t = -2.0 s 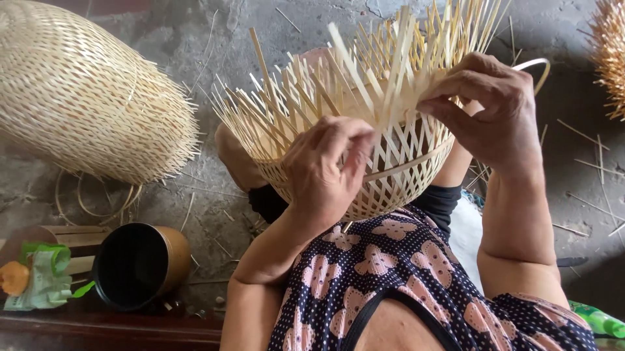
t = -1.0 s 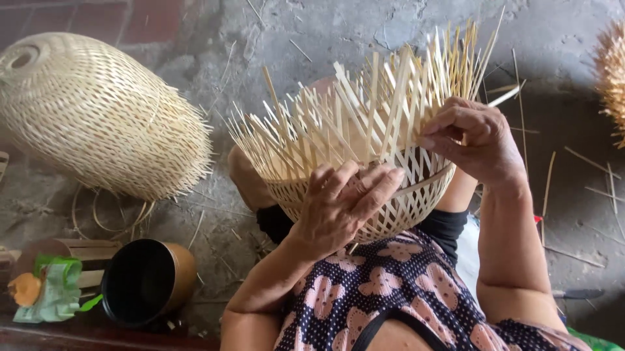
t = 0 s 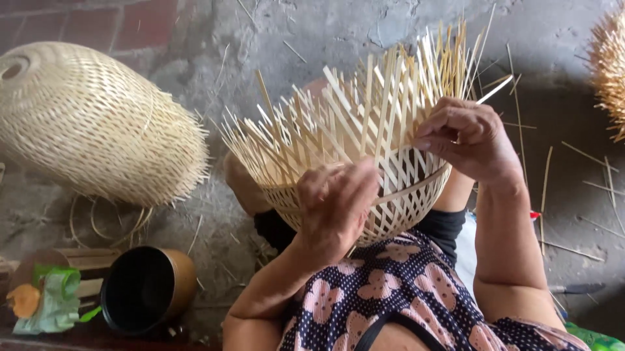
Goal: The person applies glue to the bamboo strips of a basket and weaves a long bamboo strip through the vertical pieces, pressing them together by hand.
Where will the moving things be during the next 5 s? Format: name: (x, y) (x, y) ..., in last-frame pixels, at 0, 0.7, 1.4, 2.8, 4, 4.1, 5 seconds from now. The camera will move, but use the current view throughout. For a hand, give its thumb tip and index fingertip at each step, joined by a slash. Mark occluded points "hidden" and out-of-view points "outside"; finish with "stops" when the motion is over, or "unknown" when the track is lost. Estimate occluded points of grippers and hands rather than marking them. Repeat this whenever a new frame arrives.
left hand: (378, 183)/(375, 173) (348, 208)/(329, 172) (362, 219)/(338, 185) (327, 183)/(321, 181) (349, 167)/(339, 149) (347, 156)/(334, 143) (350, 167)/(351, 162)
right hand: (415, 142)/(420, 136) (420, 136)/(429, 131) (427, 133)/(434, 128) (426, 141)/(434, 137) (428, 135)/(438, 129) (426, 136)/(435, 135) (411, 137)/(423, 131)

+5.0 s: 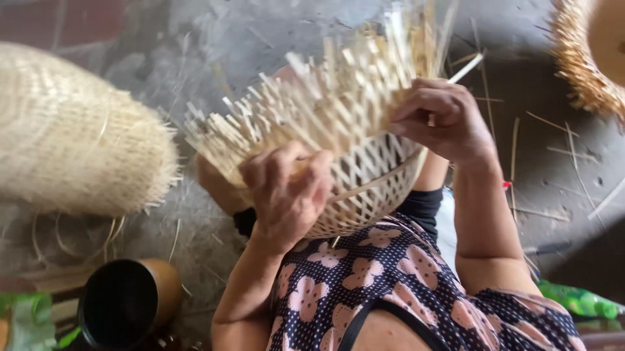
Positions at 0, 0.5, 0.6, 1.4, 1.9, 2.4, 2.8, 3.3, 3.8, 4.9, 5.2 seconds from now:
unfinished woven bamboo basket: (337, 146) (336, 141) (336, 140) (326, 143) (321, 145) (312, 149) (311, 150) (315, 154) (312, 157) (316, 167) (323, 166)
long bamboo weaving strip: (461, 74) (462, 75) (463, 72) (459, 76) (454, 84) (443, 81) (439, 86) (356, 144) (429, 92) (411, 99) (422, 95)
left hand: (327, 160)/(328, 155) (345, 167)/(334, 148) (346, 168)/(334, 148) (343, 167)/(335, 151) (344, 172)/(337, 155) (342, 174)/(330, 157) (341, 179)/(337, 164) (294, 172)/(286, 174) (307, 172)/(293, 167) (318, 150)/(274, 117) (324, 155)/(306, 130)
right hand: (387, 125)/(398, 119) (392, 124)/(401, 117) (391, 123)/(401, 115) (359, 131)/(360, 111) (350, 137)/(354, 124) (328, 137)/(332, 120) (326, 142)/(323, 125) (355, 122)/(363, 100) (321, 143)/(323, 127) (319, 161)/(328, 141) (329, 164)/(325, 146)

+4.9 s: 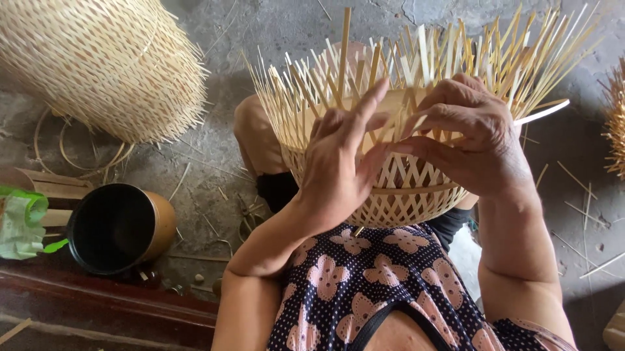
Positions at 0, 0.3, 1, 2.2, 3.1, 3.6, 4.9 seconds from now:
unfinished woven bamboo basket: (391, 156) (397, 157) (399, 153) (394, 149) (416, 158) (413, 153) (416, 141)
long bamboo weaving strip: (529, 118) (541, 119) (546, 115) (552, 119) (558, 118) (569, 111) (568, 116)
left hand: (394, 140)/(376, 92) (396, 147)/(395, 115) (393, 150)/(386, 141) (376, 156)/(365, 142) (406, 151)/(400, 136) (411, 143)/(397, 88) (412, 155)/(408, 153)
right hand: (393, 152)/(412, 135) (404, 158)/(411, 138) (415, 135)/(421, 126) (435, 142)/(450, 125) (409, 130)/(417, 117) (425, 145)/(430, 132) (422, 134)/(426, 124)

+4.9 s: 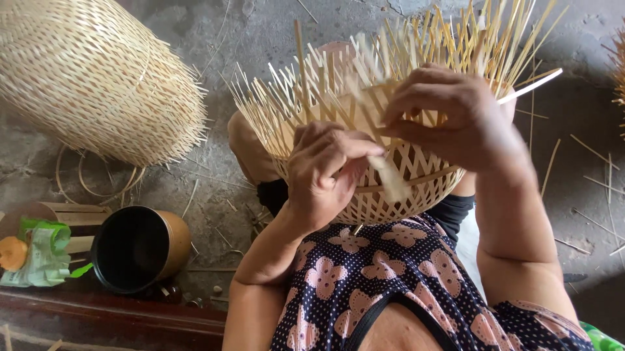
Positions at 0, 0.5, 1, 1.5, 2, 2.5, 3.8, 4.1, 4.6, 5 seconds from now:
unfinished woven bamboo basket: (381, 137) (378, 150) (368, 136) (365, 140) (357, 145) (368, 137) (373, 139) (372, 138) (369, 129) (369, 133)
long bamboo weaving strip: (518, 94) (510, 93) (509, 98) (499, 96) (489, 108) (410, 141) (480, 108) (479, 106) (479, 99) (498, 110)
left hand: (380, 151)/(373, 149) (368, 141)/(355, 127) (354, 160)/(326, 146) (370, 196)/(346, 156) (347, 176)/(324, 157) (363, 174)/(348, 164) (259, 140)/(244, 123) (272, 145)/(252, 110) (260, 139)/(243, 125) (323, 160)/(307, 154)
right hand: (386, 129)/(387, 119) (372, 115)/(371, 80) (376, 126)/(383, 102) (382, 119)/(381, 95) (371, 123)/(371, 108) (444, 109)/(446, 101) (505, 107)/(496, 91) (480, 108)/(475, 90) (479, 104)/(483, 83) (507, 105)/(516, 85)

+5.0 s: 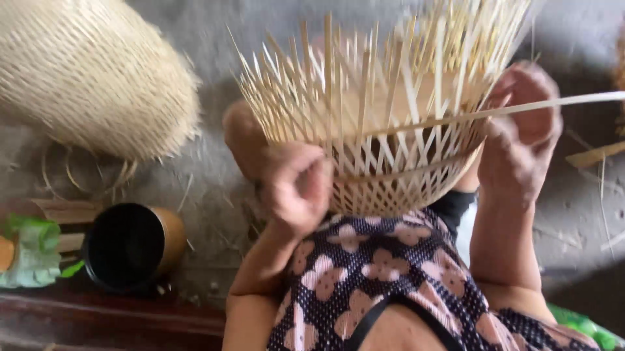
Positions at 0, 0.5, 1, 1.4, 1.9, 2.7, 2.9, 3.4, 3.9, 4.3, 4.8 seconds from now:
unfinished woven bamboo basket: (371, 132) (385, 142) (377, 148) (383, 153) (384, 150) (386, 149) (382, 150) (391, 148) (393, 143) (389, 148) (389, 150)
long bamboo weaving strip: (503, 111) (510, 120) (499, 137) (501, 136) (500, 131) (509, 143) (508, 157) (556, 158) (549, 186) (581, 117) (449, 137)
left hand: (324, 158)/(309, 152) (366, 154)/(359, 122) (368, 146)/(355, 138) (372, 142)/(348, 112) (385, 138)/(369, 110) (400, 147)/(376, 114) (394, 151)/(365, 98) (388, 155)/(375, 111) (387, 150)/(394, 142) (375, 154)/(383, 141) (375, 154)/(378, 134)
right hand: (513, 106)/(522, 85) (521, 104)/(520, 106) (381, 144)/(393, 113) (389, 148)/(406, 128) (411, 144)/(415, 130) (413, 125)/(413, 116) (382, 145)/(390, 108) (419, 161)/(427, 150) (417, 174)/(420, 167) (427, 176)/(419, 162) (439, 138)/(459, 129)

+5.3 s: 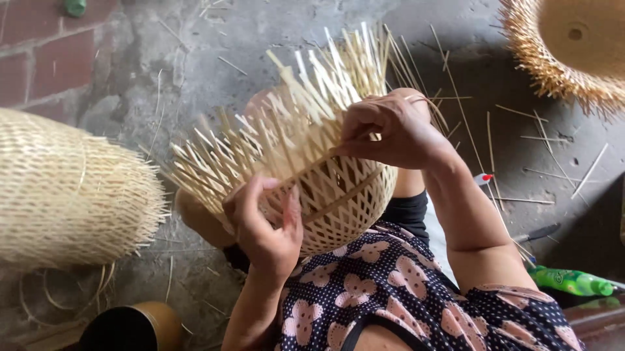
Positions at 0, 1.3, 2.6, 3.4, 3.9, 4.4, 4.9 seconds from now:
unfinished woven bamboo basket: (308, 171) (299, 168) (299, 172) (290, 177) (292, 173) (299, 177) (299, 172)
long bamboo weaving strip: (342, 148) (339, 148) (436, 122) (410, 124) (423, 127) (447, 125) (436, 178)
left hand: (290, 192)/(256, 185) (305, 192)/(287, 186) (313, 175)/(297, 161) (320, 175)/(305, 162) (322, 170)/(301, 145) (318, 170)/(286, 143) (323, 171)/(307, 138)
right hand: (340, 149)/(351, 140) (333, 152)/(349, 143) (318, 164)/(328, 146) (323, 160)/(335, 141) (333, 150)/(334, 132) (330, 158)/(333, 149) (379, 158)/(367, 154)

